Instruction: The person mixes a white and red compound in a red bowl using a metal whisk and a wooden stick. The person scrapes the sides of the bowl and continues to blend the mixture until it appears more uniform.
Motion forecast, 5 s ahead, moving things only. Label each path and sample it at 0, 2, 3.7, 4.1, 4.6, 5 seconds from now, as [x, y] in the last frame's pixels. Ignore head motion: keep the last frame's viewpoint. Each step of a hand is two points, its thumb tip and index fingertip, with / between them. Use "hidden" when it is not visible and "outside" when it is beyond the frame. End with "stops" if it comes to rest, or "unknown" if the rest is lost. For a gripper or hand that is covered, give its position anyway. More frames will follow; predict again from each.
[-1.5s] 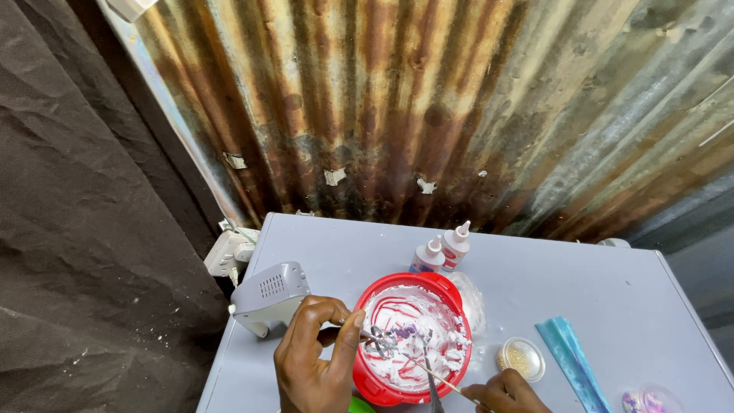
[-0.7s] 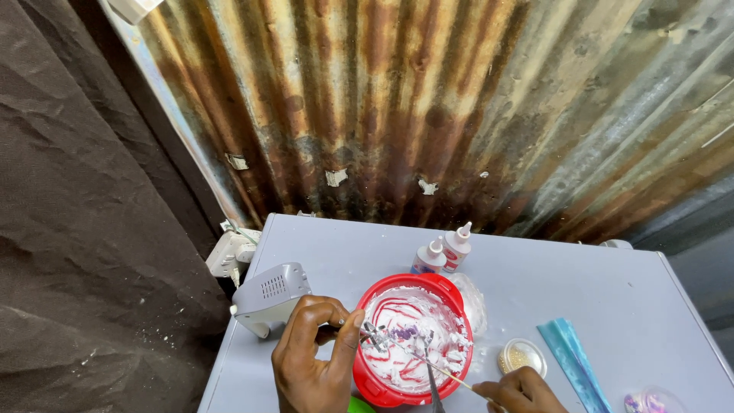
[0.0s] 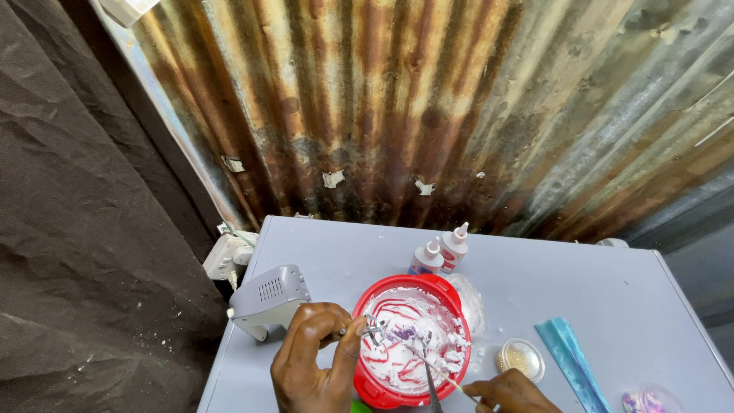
thin wooden stick: [439, 372] [399, 345] hidden [408, 345] [399, 344] [387, 341]
left hand: [361, 323]/[349, 333] [327, 318]/[320, 320] [320, 317]/[312, 320] stops
right hand: outside/[460, 391] [414, 403]/[410, 376] unknown

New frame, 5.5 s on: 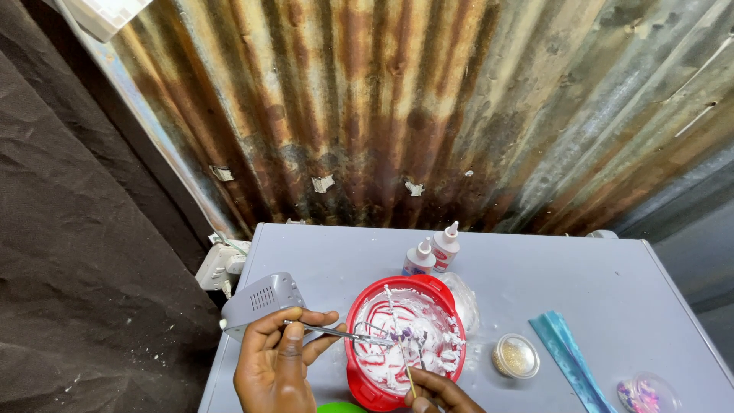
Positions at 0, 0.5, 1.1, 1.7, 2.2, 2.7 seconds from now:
metal whisk beater: [344, 334] [347, 334] [339, 304] [349, 275] [359, 260] [339, 315]
thin wooden stick: [401, 346] [381, 348] [454, 369] [442, 377] [453, 384] [463, 391]
left hand: [294, 322]/[300, 314] [302, 323]/[305, 316] [320, 287]/[326, 282] [344, 263]/[352, 252] [346, 265]/[353, 257] [305, 310]/[308, 304]
right hand: [414, 405]/[412, 376] [396, 410]/[391, 381] [478, 402]/[474, 390] outside/[468, 407] unknown

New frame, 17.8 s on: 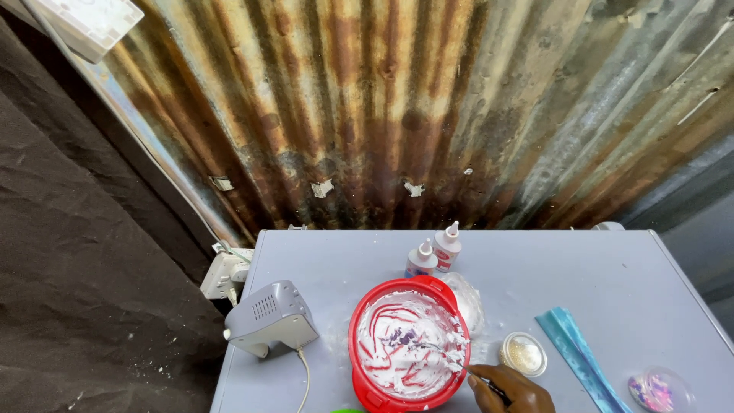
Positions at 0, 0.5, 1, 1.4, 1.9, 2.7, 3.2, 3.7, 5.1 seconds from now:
metal spoon: [461, 366] [456, 359] [464, 346] [471, 320] [459, 386] [428, 300] [417, 304] [417, 302] [454, 329]
right hand: [472, 379]/[469, 368] [474, 379]/[469, 374] [489, 369]/[482, 361] [490, 348]/[481, 331] [470, 392]/[464, 384] [452, 315]/[430, 301] [441, 325]/[420, 309] [429, 313]/[420, 306] [470, 334]/[459, 332]

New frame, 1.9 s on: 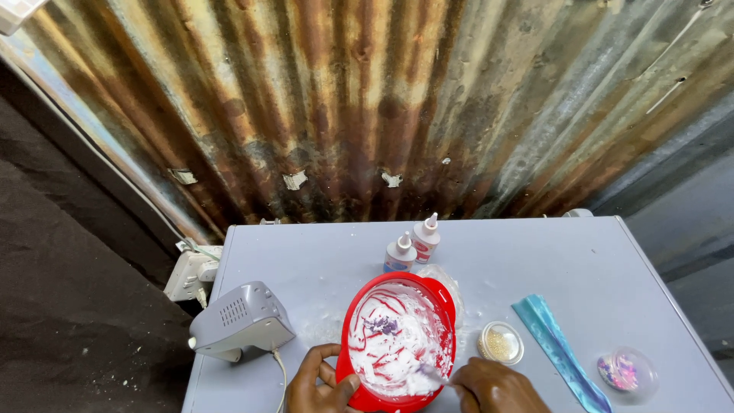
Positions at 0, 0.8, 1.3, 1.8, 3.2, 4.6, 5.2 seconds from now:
metal spoon: [444, 380] [413, 297] [401, 301] [402, 299] [439, 324] [364, 343] [362, 365]
left hand: [359, 372]/[343, 349] [346, 361]/[338, 326] [348, 360]/[341, 324] [348, 358]/[343, 323] [349, 361]/[335, 325] [345, 365]/[336, 324] [341, 367]/[333, 324]
right hand: [455, 385]/[449, 377] [437, 311]/[415, 298] [426, 322]/[404, 306] [414, 311]/[405, 304] [455, 328]/[443, 327] [396, 350]/[369, 337] [373, 389]/[360, 377]

